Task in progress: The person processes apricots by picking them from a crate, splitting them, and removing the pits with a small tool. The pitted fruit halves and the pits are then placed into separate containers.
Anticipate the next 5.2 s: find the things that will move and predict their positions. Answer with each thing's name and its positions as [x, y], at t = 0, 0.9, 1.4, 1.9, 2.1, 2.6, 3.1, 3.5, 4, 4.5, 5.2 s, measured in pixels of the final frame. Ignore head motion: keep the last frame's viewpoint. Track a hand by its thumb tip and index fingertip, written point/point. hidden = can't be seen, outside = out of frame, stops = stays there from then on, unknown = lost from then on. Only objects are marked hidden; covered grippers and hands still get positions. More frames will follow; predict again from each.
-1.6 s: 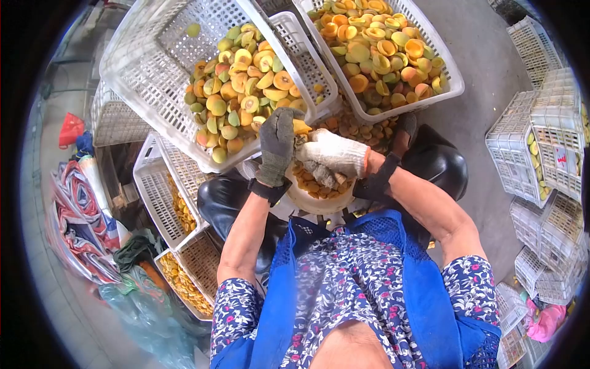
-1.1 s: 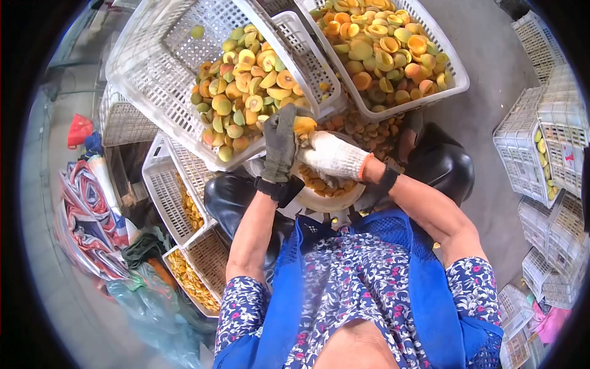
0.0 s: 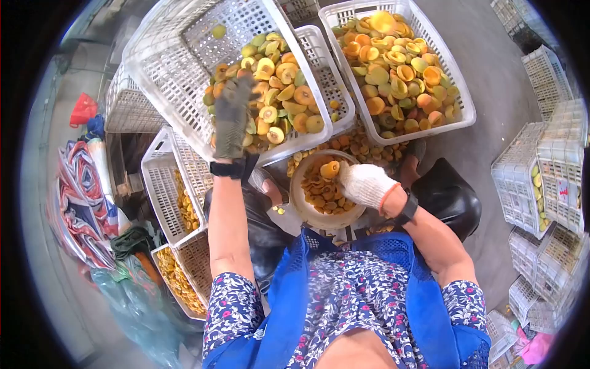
small metal pitting tool: hidden hidden hidden [303, 152] [306, 152] [317, 150] [317, 165] [318, 157] [320, 146] [322, 136] [321, 126]
yellow apricot half: hidden [268, 91] [254, 135] [282, 150] [296, 147] [311, 146] [313, 157] [288, 167] hidden hidden hidden
orange apricot half: hidden hidden hidden hidden hidden hidden hidden hidden hidden [293, 114] [310, 120]
apricot pit with orange flesh: [329, 169] [349, 175] hidden hidden hidden hidden hidden hidden hidden hidden hidden
left hand: [246, 76]/[251, 72] [259, 93]/[259, 84] [229, 128]/[248, 110] [271, 146]/[285, 126] [272, 140]/[291, 127] [292, 134]/[307, 122] [300, 136]/[320, 145] [277, 152]/[287, 148] [306, 99]/[294, 93] [295, 117]/[291, 108] [314, 131]/[299, 115]
right hand: [343, 183]/[346, 177] [362, 186]/[366, 182] [362, 182]/[359, 175] [320, 175]/[309, 164] [322, 174]/[314, 165] [320, 170]/[323, 171] [318, 185]/[324, 191] [347, 202]/[350, 200] [344, 188]/[345, 188] [326, 155]/[325, 143] [329, 153]/[326, 145]

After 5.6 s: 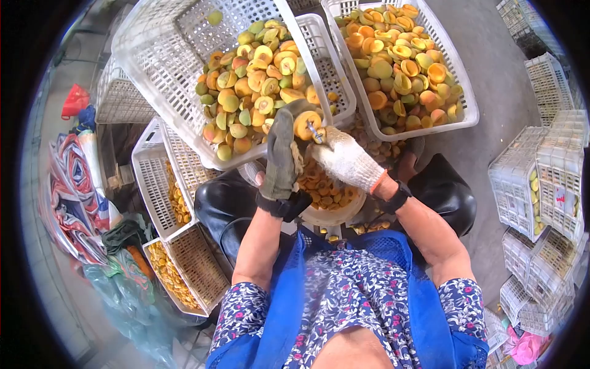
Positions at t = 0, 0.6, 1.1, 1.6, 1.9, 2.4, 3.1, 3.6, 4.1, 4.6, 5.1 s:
small metal pitting tool: [316, 133] [315, 150] [319, 137] [324, 122] [327, 112] [313, 135] [317, 138] [319, 137] [319, 143] [320, 146] [320, 155]
orange apricot half: [307, 125] [312, 139] [262, 135] hidden hidden hidden hidden hidden hidden hidden hidden
large yellow apricot half: [292, 96] [292, 96] [292, 96] [291, 90] [303, 114] [300, 130] [310, 129] [309, 129] [313, 132] [316, 134] [311, 152]
left hand: [295, 116]/[303, 104] [293, 111]/[314, 123] [236, 125]/[255, 119] [290, 101]/[288, 83] [302, 126]/[300, 96] [276, 117]/[300, 111] [295, 120]/[309, 111] [283, 122]/[306, 115] [301, 122]/[315, 118] [306, 124]/[317, 120] [317, 144]/[316, 132]
right hand: [316, 151]/[318, 145] [315, 161]/[312, 152] [336, 195]/[339, 196] [335, 160]/[335, 152] [324, 133]/[327, 131] [325, 160]/[320, 152] [323, 161]/[321, 153] [326, 160]/[327, 155] [322, 161]/[323, 154] [321, 156]/[319, 151] [322, 172]/[324, 175]

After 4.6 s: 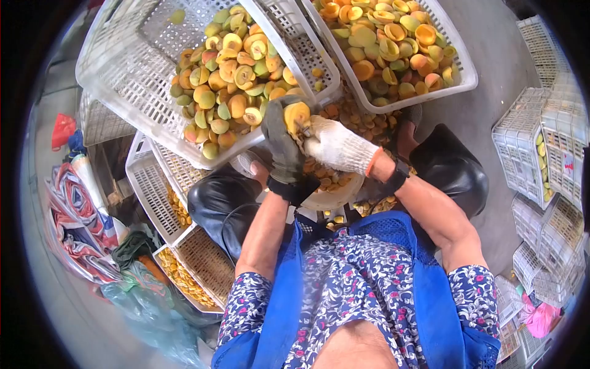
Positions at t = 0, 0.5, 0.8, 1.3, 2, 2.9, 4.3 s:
small metal pitting tool: [304, 130] [303, 141] [302, 147] hidden hidden [306, 128] hidden
large yellow apricot half: [297, 118] [294, 139] [296, 137] [237, 119] hidden hidden hidden
orange apricot half: hidden hidden hidden hidden [275, 96] [300, 116] hidden
left hand: [282, 110]/[294, 102] [297, 129]/[296, 116] [300, 135]/[311, 129] [207, 115]/[223, 98] [274, 91]/[282, 84] [281, 106]/[301, 99] [279, 100]/[270, 90]
right hand: [306, 141]/[304, 135] [308, 160]/[311, 161] [306, 161]/[307, 150] [337, 179]/[340, 176] [341, 161]/[342, 161] [319, 150]/[313, 140] [317, 173]/[316, 171]

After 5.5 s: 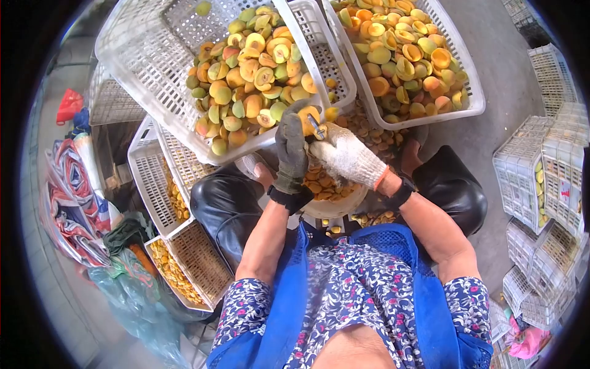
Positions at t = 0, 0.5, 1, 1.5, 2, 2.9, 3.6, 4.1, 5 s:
small metal pitting tool: [316, 127] [319, 137] [321, 132] [322, 126] [324, 120] [322, 135] [309, 167] [309, 152] [310, 127]
yellow-orange apricot half: [309, 120] [315, 119] [317, 166] [305, 9] hidden hidden hidden hidden hidden
yellow-green apricot half: hidden hidden hidden hidden [283, 98] [318, 122] [292, 149] hidden hidden
apricot pit with yellow flesh: hidden hidden hidden hidden hidden hidden [307, 159] [322, 145] hidden
left hand: [297, 118]/[305, 101] [298, 116]/[313, 104] [321, 154]/[323, 151] [256, 52]/[250, 42] [283, 100]/[277, 90] [297, 105]/[323, 107] [272, 124]/[295, 137] [289, 115]/[280, 97] [297, 123]/[299, 103]
right hand: [315, 145]/[316, 140] [322, 154]/[322, 146] [337, 187]/[335, 184] [344, 169]/[344, 168] [323, 140]/[326, 125] [327, 151]/[326, 147] [313, 188]/[315, 191] [336, 164]/[338, 161] [317, 151]/[313, 142]

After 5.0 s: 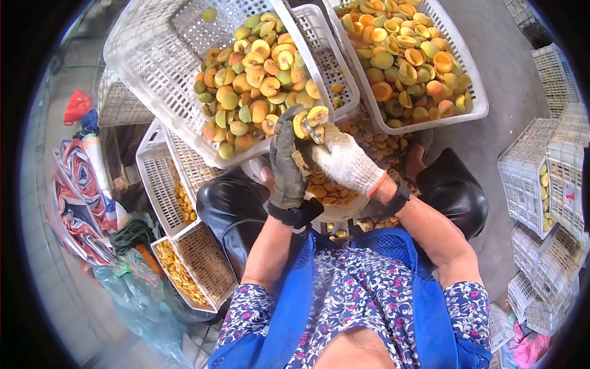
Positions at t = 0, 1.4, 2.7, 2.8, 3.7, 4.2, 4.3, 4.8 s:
small metal pitting tool: [313, 132] [309, 167] [312, 114] [316, 115] [317, 138] [311, 162] [313, 162] [320, 166]
yellow-green apricot half: [309, 122] [304, 160] hidden hidden hidden hidden hidden hidden
orange apricot half: hidden hidden [289, 107] [296, 109] [311, 127] [310, 147] [299, 151] [344, 10]
left hand: [299, 128]/[301, 108] [291, 129]/[310, 150] [289, 115]/[281, 90] [302, 120]/[288, 93] [304, 122]/[315, 108] [319, 137]/[322, 141] [285, 126]/[303, 136] [280, 86]/[265, 83]
right hand: [320, 155]/[316, 147] [316, 187]/[314, 178] [316, 139]/[317, 129] [317, 138]/[320, 125] [313, 152]/[314, 157] [308, 176]/[313, 174] [313, 188]/[318, 188] [333, 179]/[332, 175]

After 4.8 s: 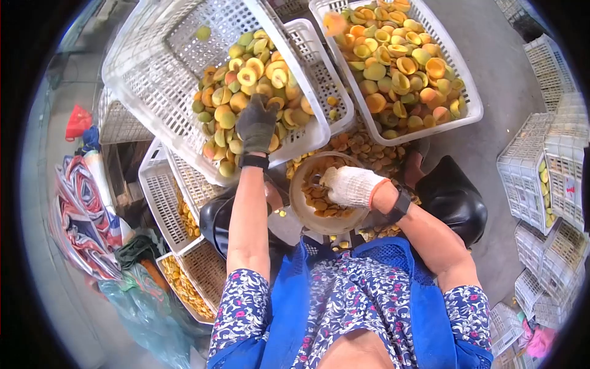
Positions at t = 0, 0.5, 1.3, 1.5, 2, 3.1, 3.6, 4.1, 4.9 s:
small metal pitting tool: [318, 181] [314, 139] [311, 154] [309, 169] [323, 179] [318, 128] [311, 149] [305, 180] [319, 183]
yellow-orange apricot half: hidden [300, 127] [305, 146] [301, 155] [302, 45] hidden hidden hidden hidden
orange apricot half: hidden hidden hidden hidden hidden [308, 122] [303, 140] [300, 169] hidden
left hand: [275, 103]/[261, 101] [295, 129]/[290, 124] [280, 130]/[310, 132] [278, 132]/[311, 143] [240, 58]/[246, 42] [305, 133]/[300, 115] [285, 128]/[301, 116] [280, 140]/[307, 155] [312, 114]/[304, 98]
right hand: [331, 193]/[330, 189] [325, 158]/[320, 151] [316, 171]/[315, 168] [313, 179]/[305, 181] [335, 193]/[337, 191] [332, 154]/[327, 147] [319, 171]/[317, 164] [311, 193]/[303, 192] [332, 194]/[333, 191]

